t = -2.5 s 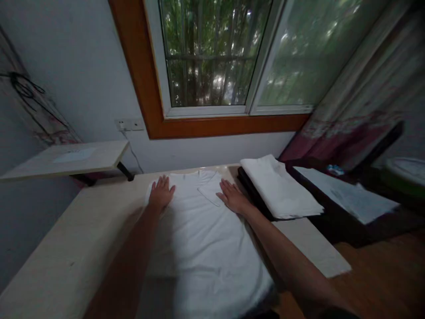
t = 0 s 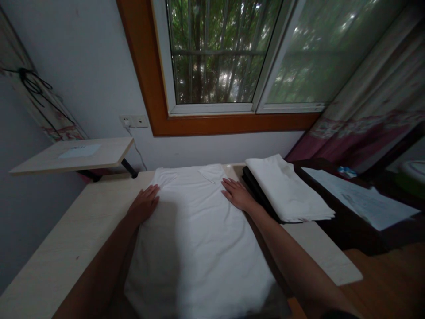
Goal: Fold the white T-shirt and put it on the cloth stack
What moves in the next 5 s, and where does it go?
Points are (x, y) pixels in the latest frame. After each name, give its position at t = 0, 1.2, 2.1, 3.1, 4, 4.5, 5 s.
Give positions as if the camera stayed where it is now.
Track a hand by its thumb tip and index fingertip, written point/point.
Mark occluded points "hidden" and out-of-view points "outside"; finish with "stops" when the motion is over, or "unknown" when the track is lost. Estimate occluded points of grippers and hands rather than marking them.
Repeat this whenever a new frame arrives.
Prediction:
left hand: (158, 198)/(160, 189) (144, 224)/(145, 211) (145, 228)/(149, 216) (139, 254)/(140, 233) (147, 261)/(147, 230) (118, 276)/(132, 248) (179, 200)/(180, 190)
right hand: (223, 192)/(221, 183) (237, 208)/(234, 198) (233, 209)/(229, 199) (234, 209)/(229, 200) (234, 209)/(229, 200) (234, 209)/(229, 200) (191, 198)/(191, 186)

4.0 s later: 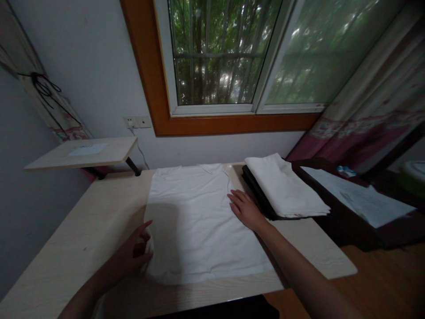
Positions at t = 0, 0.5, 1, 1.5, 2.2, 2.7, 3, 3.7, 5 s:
left hand: (150, 250)/(150, 222) (124, 262)/(136, 239) (181, 196)/(182, 187) (169, 195)/(164, 185) (169, 197)/(163, 187) (168, 197)/(163, 187) (166, 198)/(167, 189) (172, 214)/(171, 200) (171, 215)/(170, 202)
right hand: (233, 204)/(228, 196) (233, 204)/(228, 196) (191, 194)/(192, 183) (220, 187)/(224, 179) (191, 196)/(196, 185) (224, 194)/(229, 185) (224, 194)/(227, 184) (219, 208)/(223, 195) (218, 214)/(222, 200)

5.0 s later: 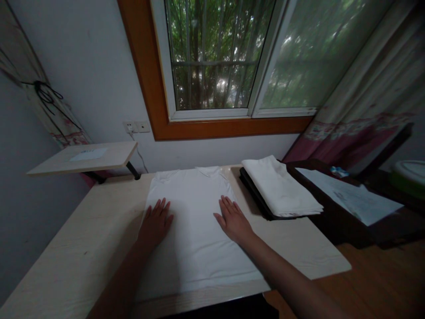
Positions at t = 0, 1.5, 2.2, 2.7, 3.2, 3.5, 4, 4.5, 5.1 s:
white T-shirt: (193, 222) (192, 222) (194, 224) (193, 230) stops
left hand: (171, 217)/(170, 204) (171, 217)/(170, 204) (146, 212)/(147, 204) (143, 222)/(146, 212) (147, 211)/(149, 204) (151, 205)/(150, 193) (142, 224)/(147, 206) (146, 221)/(150, 212) (155, 196)/(158, 192)
right hand: (217, 215)/(220, 201) (221, 188)/(223, 181) (236, 195)/(234, 188) (240, 204)/(234, 196) (234, 198)/(232, 190) (232, 191)/(231, 184) (237, 202)/(232, 195) (238, 206)/(232, 191) (222, 185)/(220, 181)

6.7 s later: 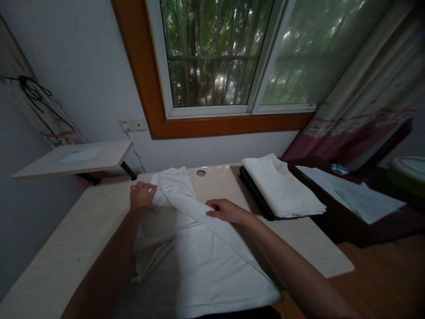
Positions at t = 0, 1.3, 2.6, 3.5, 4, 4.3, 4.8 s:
white T-shirt: (186, 236) (184, 225) (190, 229) (189, 231) (183, 232) (182, 232) (177, 232)
left hand: (155, 187)/(153, 187) (160, 180)/(159, 174) (151, 232)/(154, 211) (195, 223)/(194, 230) (218, 248)/(215, 247) (195, 251)/(200, 245) (174, 254)/(177, 228)
right hand: (208, 215)/(207, 212) (203, 179)/(200, 178) (233, 221)/(229, 216) (214, 221)/(217, 225) (204, 213)/(207, 217) (210, 205)/(211, 207) (196, 225)/(199, 199)

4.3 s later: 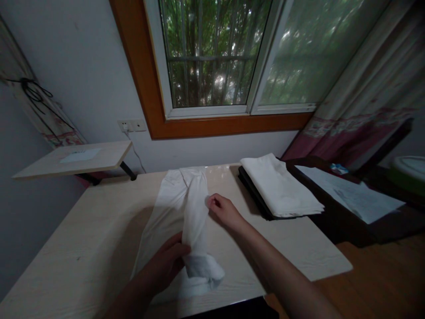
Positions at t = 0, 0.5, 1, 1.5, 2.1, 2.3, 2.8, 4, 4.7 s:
white T-shirt: (179, 231) (175, 231) (174, 233) (173, 235) (175, 231) (175, 231) (172, 231) (173, 231) (189, 223)
left hand: (191, 250)/(197, 243) (171, 252)/(174, 227) unknown
right hand: (208, 204)/(209, 206) (193, 224)/(197, 198) (205, 231)/(195, 206) (179, 261)/(174, 261) (168, 263)/(164, 261) (168, 263)/(165, 262) (155, 267)/(151, 267) (192, 202)/(190, 196) (206, 206)/(201, 202)

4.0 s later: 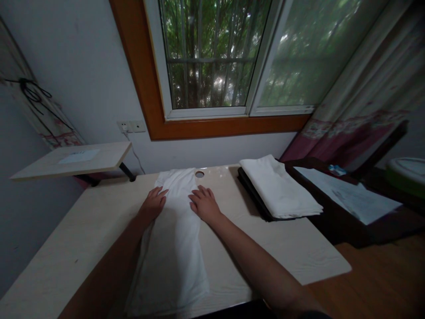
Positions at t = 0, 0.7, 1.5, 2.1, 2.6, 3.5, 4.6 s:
white T-shirt: (172, 233) (188, 225) (185, 227) (185, 227) (180, 228) (181, 231) (192, 234)
left hand: (165, 197)/(168, 191) (179, 193)/(182, 187) (171, 187)/(172, 179) (172, 185)/(171, 177) (165, 183)/(165, 174) (167, 200)/(170, 195) (170, 182)/(172, 181)
right hand: (191, 204)/(189, 197) (205, 208)/(200, 204) (171, 269)/(168, 261) (167, 279)/(167, 273) (152, 287)/(152, 286) (193, 229)/(191, 224) (187, 223)/(182, 223)

